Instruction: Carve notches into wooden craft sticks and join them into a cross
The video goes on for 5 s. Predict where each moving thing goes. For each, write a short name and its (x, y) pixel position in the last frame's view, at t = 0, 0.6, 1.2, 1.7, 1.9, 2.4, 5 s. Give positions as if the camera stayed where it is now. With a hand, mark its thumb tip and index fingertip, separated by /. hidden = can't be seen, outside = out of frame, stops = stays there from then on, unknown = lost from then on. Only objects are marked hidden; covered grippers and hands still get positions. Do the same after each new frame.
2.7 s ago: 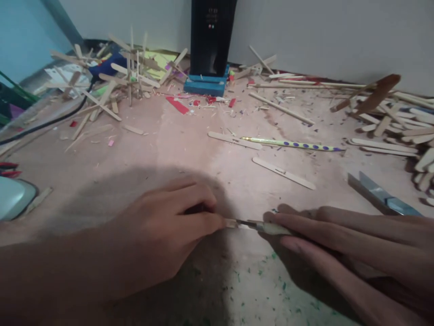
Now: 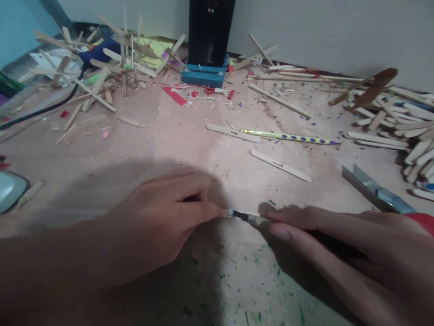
wooden-handled carving knife: (263, 223) (264, 221) (277, 210) (266, 214) (265, 218) stops
left hand: (209, 204)/(220, 223) (209, 206)/(214, 225) (214, 199)/(221, 209) (213, 199)/(219, 209) (216, 207)/(221, 214) (212, 203)/(215, 219) (209, 202)/(216, 221)
right hand: (273, 228)/(260, 230) (284, 234)/(268, 226) (256, 228)/(252, 212) (288, 226)/(269, 213) (288, 229)/(270, 220) (299, 236)/(268, 226) (277, 231)/(257, 225)

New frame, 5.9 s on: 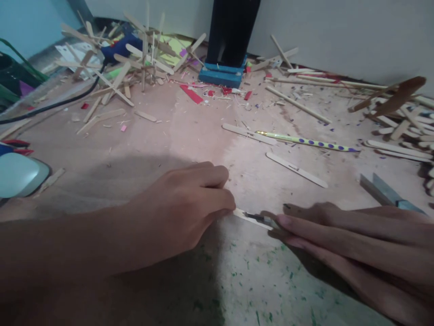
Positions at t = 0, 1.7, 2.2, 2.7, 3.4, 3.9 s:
wooden-handled carving knife: (274, 224) hidden hidden (282, 220) stops

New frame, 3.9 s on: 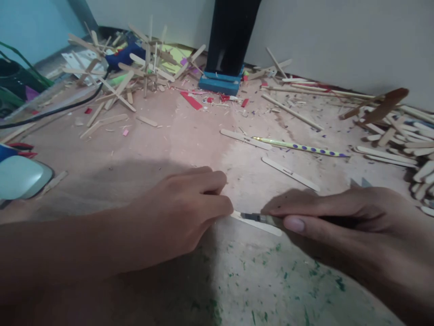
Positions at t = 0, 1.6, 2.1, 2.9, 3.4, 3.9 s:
left hand: (220, 203)/(222, 221) (218, 207)/(228, 217) (220, 222)/(229, 221) (226, 221)/(227, 226) (225, 218)/(228, 225) (218, 209)/(231, 225)

